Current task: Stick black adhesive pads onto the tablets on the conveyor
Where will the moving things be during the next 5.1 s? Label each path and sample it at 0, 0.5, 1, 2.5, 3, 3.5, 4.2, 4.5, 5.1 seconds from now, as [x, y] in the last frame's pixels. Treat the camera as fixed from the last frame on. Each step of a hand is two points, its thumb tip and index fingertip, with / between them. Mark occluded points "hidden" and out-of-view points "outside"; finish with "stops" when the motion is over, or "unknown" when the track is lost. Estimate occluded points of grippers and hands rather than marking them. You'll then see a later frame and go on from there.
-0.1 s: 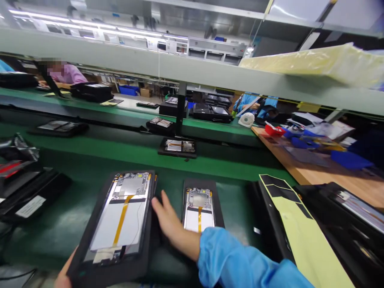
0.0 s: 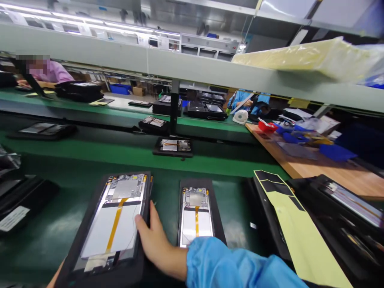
stack of tablets on foam trays: [111, 228] hidden hidden hidden hidden hidden [153, 196] hidden hidden
yellow backing sheet with black pads: [295, 228] [295, 228] [295, 228] [291, 238] [291, 233] [290, 229] stops
black adhesive pad: hidden hidden hidden [383, 239] [308, 225] [241, 215] [187, 206] [188, 193] [190, 198]
black adhesive pad: hidden hidden hidden hidden hidden hidden [223, 223] [217, 225] [215, 231]

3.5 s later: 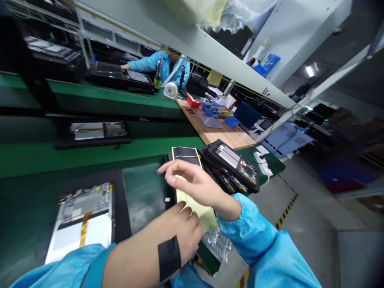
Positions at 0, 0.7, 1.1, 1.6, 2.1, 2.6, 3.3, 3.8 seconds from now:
black adhesive pad: [138, 197] [73, 212] [73, 194] [84, 197] [58, 247] [57, 238] [58, 233] [61, 231]
black adhesive pad: hidden [123, 213] [119, 217] [111, 227] [113, 226] [114, 233] [110, 219] [117, 213]
right hand: [166, 180]/[167, 182] [127, 214]/[127, 211] [118, 229]/[122, 209] [113, 235]/[111, 221] [115, 229]/[116, 213] [116, 236]/[118, 221] [101, 225]/[110, 219] [109, 222]/[110, 218]

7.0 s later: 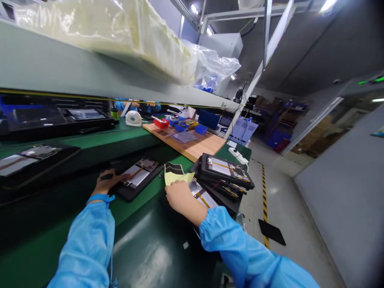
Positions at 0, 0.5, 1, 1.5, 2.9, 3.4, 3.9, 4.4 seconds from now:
open tablet on black foam tray: [138, 174] [133, 201] [123, 248] outside outside outside outside outside
yellow backing sheet with black pads: [178, 176] [186, 190] [186, 187] [186, 187] [180, 184] [186, 205] [189, 222] [189, 222]
black adhesive pad: [107, 177] [98, 220] outside outside outside outside outside outside
right hand: [164, 194]/[168, 193] [198, 216]/[197, 219] [182, 271]/[172, 250] [150, 284]/[135, 265] [204, 198]/[202, 200] [235, 220]/[236, 226] outside/[160, 274] [141, 279]/outside

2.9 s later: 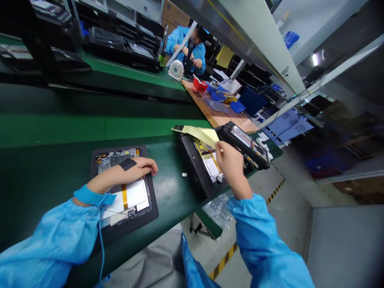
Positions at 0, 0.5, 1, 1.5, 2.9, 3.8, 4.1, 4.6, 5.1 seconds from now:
open tablet on black foam tray: [123, 190] [123, 190] [123, 190] [121, 189] [105, 184] stops
yellow backing sheet with black pads: [199, 134] [197, 153] [196, 161] stops
black adhesive pad: [128, 164] [122, 165] [120, 165] [62, 244] [63, 250] [60, 253] [75, 255] [84, 254] [92, 253]
left hand: [153, 170]/[155, 173] [154, 167]/[155, 166] [154, 166]/[155, 167] [104, 190]/[84, 169] [114, 215]/[132, 207] [109, 217]/[125, 207] [119, 220]/[132, 207] unknown
right hand: [218, 150]/[214, 152] [237, 179]/[235, 185] [171, 186]/[165, 173] [151, 173]/[147, 176] [134, 208]/[140, 202] [132, 208]/[133, 203] [136, 205]/[141, 186] [49, 267]/[34, 279] [72, 222]/[83, 221]

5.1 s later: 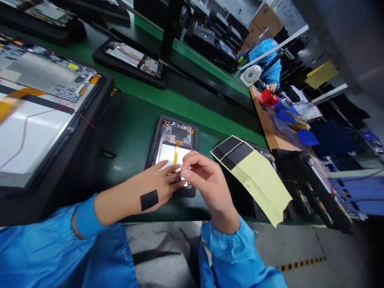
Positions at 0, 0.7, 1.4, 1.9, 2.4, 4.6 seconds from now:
black adhesive pad: [149, 200] [137, 193] [138, 203] [137, 199] hidden [138, 198]
black adhesive pad: [179, 170] [195, 179] [184, 179] [188, 179] [188, 181] [184, 181]
left hand: [174, 193]/[183, 185] [168, 183]/[180, 183] [167, 185]/[179, 182] [166, 189]/[181, 189] unknown
right hand: [180, 171]/[182, 174] [213, 195]/[198, 179] [203, 195]/[185, 178] [207, 195]/[191, 179] [199, 185]/[186, 182] [190, 182]/[188, 185]

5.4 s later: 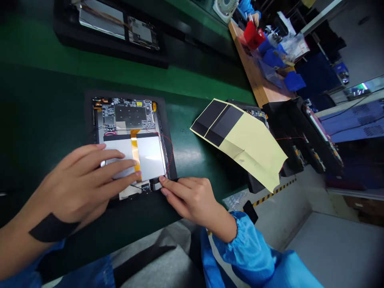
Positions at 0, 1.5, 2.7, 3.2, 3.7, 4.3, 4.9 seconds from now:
black adhesive pad: hidden [93, 233] hidden hidden [130, 269] [130, 132] [122, 133]
black adhesive pad: hidden hidden hidden hidden [231, 231] [189, 169] [170, 161]
right hand: [163, 190]/[157, 180] [169, 195]/[162, 183] outside/[109, 273] outside [256, 248]/[229, 226] [193, 164]/[191, 166] [176, 163]/[180, 169]

